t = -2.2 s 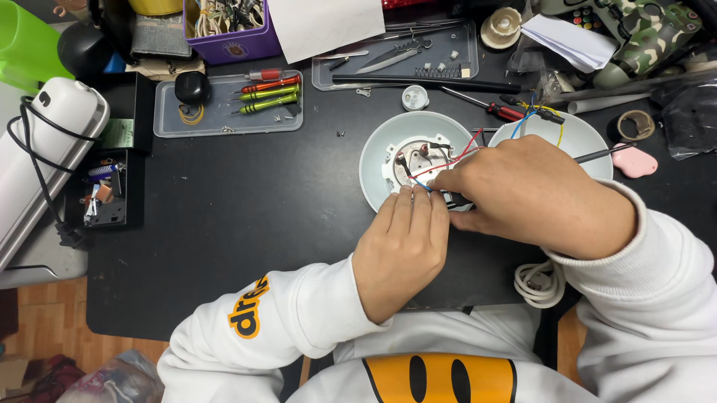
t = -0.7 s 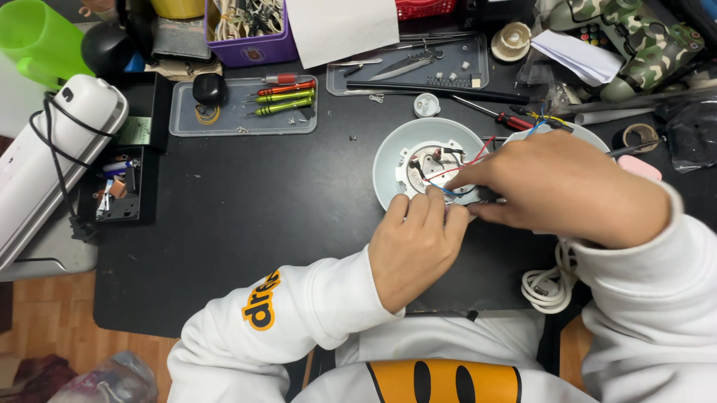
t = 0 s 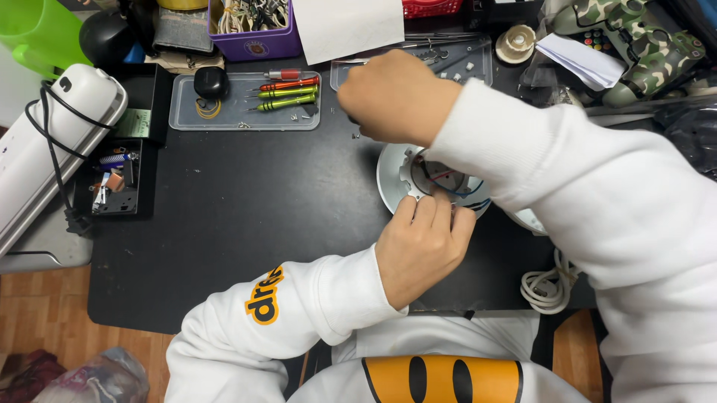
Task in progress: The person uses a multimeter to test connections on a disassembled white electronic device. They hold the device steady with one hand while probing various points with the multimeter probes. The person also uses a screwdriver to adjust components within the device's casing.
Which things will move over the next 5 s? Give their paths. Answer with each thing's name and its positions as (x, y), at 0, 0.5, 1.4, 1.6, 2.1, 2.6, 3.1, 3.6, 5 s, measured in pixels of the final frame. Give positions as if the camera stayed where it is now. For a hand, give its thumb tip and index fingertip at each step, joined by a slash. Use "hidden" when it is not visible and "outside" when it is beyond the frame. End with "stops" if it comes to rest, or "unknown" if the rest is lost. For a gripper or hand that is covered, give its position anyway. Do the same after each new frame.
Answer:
black-handled screwdriver: (353, 118) hidden hidden hidden (417, 118) (477, 170) (468, 167) (463, 168) (452, 177)
left hand: (445, 208)/(444, 235) (446, 208)/(446, 239) (461, 213)/(448, 230) (459, 212)/(448, 229) (447, 211)/(444, 236) stops
right hand: (371, 114)/(380, 112) (362, 139)/(358, 122) (356, 113)/(356, 118) (358, 109)/(359, 115) (426, 120)/(438, 126) (477, 181)/(473, 180) (465, 177)/(458, 173) (465, 175)/(454, 175) (455, 171)/(472, 175)

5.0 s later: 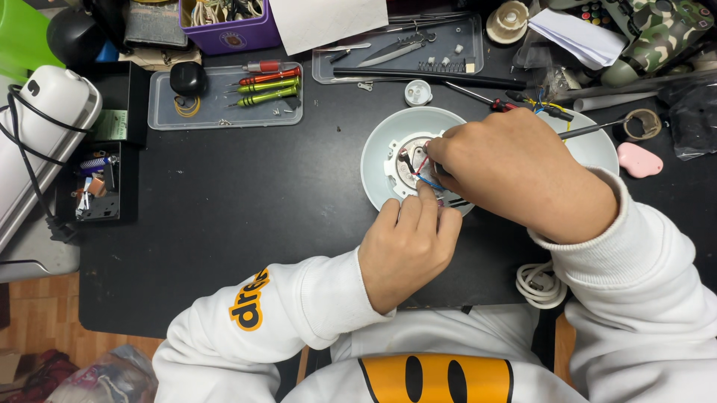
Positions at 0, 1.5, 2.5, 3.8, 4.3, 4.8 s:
black-handled screwdriver: (441, 170) (540, 121) (475, 113) (454, 134) (453, 139) (450, 148)
right hand: (444, 163)/(462, 167) (515, 143)/(514, 90) (457, 131)/(468, 88) (449, 138)/(423, 109) (456, 141)/(419, 117) (434, 147)/(420, 135)

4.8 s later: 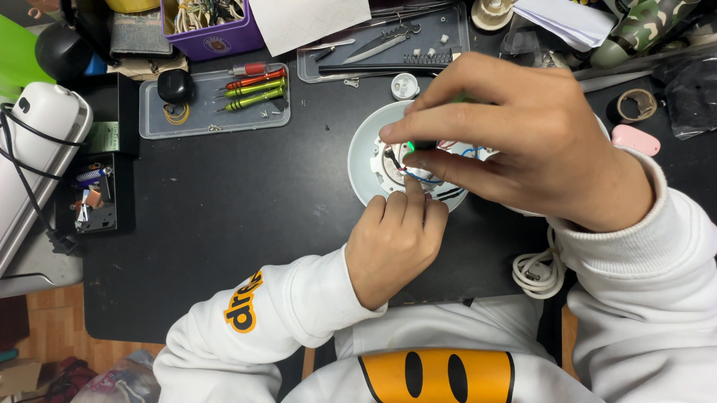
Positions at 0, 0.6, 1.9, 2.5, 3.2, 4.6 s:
black-handled screwdriver: (423, 143) (431, 146) (427, 143) (431, 150) (447, 142) (448, 138)
right hand: (408, 143)/(391, 132) (413, 139)/(400, 139) (418, 146)/(389, 122) (421, 145)/(390, 138) (414, 150)/(426, 128) (411, 147)/(426, 133)

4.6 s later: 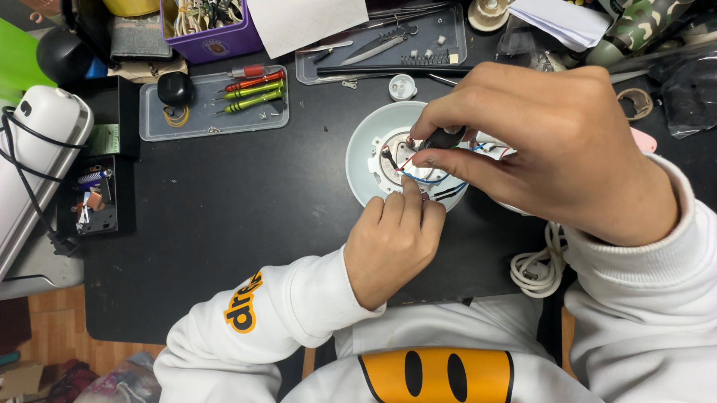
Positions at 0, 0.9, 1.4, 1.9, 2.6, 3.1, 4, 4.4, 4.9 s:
tiny metal screw: (325, 129) (325, 129) (325, 129) hidden hidden (374, 143) (403, 161) hidden hidden
left hand: (420, 201)/(420, 217) (412, 190)/(396, 190) (283, 128)/(291, 133) (302, 135)/(312, 134) (316, 133)/(313, 131) (372, 143)/(367, 141) (402, 163)/(400, 159) (384, 186)/(384, 183) (394, 182)/(391, 186)

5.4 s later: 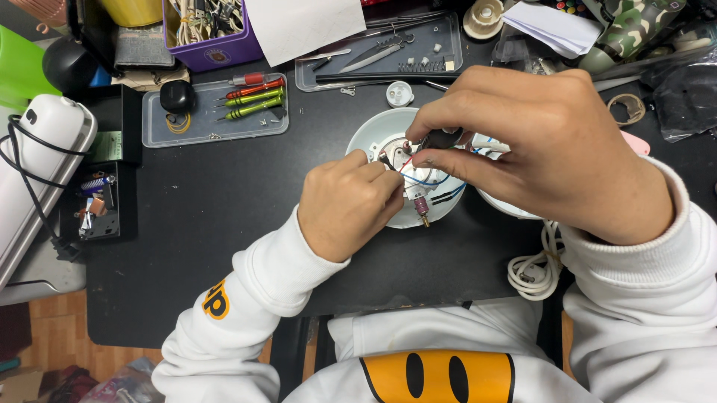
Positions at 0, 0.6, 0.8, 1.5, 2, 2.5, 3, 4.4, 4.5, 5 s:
black-handled screwdriver: (441, 139) (439, 135) (446, 129) (457, 112) (453, 116) (462, 115) (475, 130) hidden hidden hidden
left hand: (396, 178)/(380, 194) (400, 162)/(398, 162) (402, 165)/(395, 168) (394, 168)/(399, 168) (393, 168)/(397, 170) (395, 162)/(395, 162) (393, 182)/(405, 175) (383, 196)/(389, 190) (383, 195)/(389, 190) (380, 185)/(385, 188)
right hand: (410, 152)/(418, 135) (412, 149)/(421, 132) (422, 144)/(428, 125) (433, 117)/(451, 97) (428, 129)/(443, 106) (436, 121)/(459, 99) (447, 145)/(463, 115) (471, 111)/(438, 125) (460, 129)/(429, 140) (412, 181)/(431, 176)

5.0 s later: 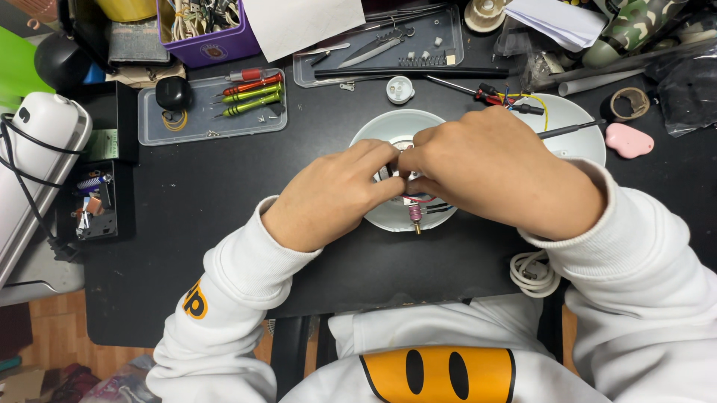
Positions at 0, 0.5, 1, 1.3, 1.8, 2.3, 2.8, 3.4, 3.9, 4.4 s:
black-handled screwdriver: hidden hidden hidden hidden hidden hidden hidden (424, 158) (438, 150) (446, 134)
left hand: (380, 182)/(386, 186) (384, 215)/(387, 184) (443, 237)/(402, 178) (435, 227)/(399, 165) (428, 227)/(383, 184) (423, 224)/(386, 183) (426, 227)/(389, 183) (429, 239)/(395, 194) (423, 224)/(397, 195) (413, 220)/(399, 195)
right hand: (413, 178)/(432, 173) (408, 175)/(426, 172) (407, 170)/(414, 167) (407, 173)/(424, 176) (406, 171)/(423, 175) (410, 171)/(425, 173) (420, 162)/(437, 167) (412, 160)/(439, 158) (426, 161)/(436, 161) (428, 145)/(426, 146)

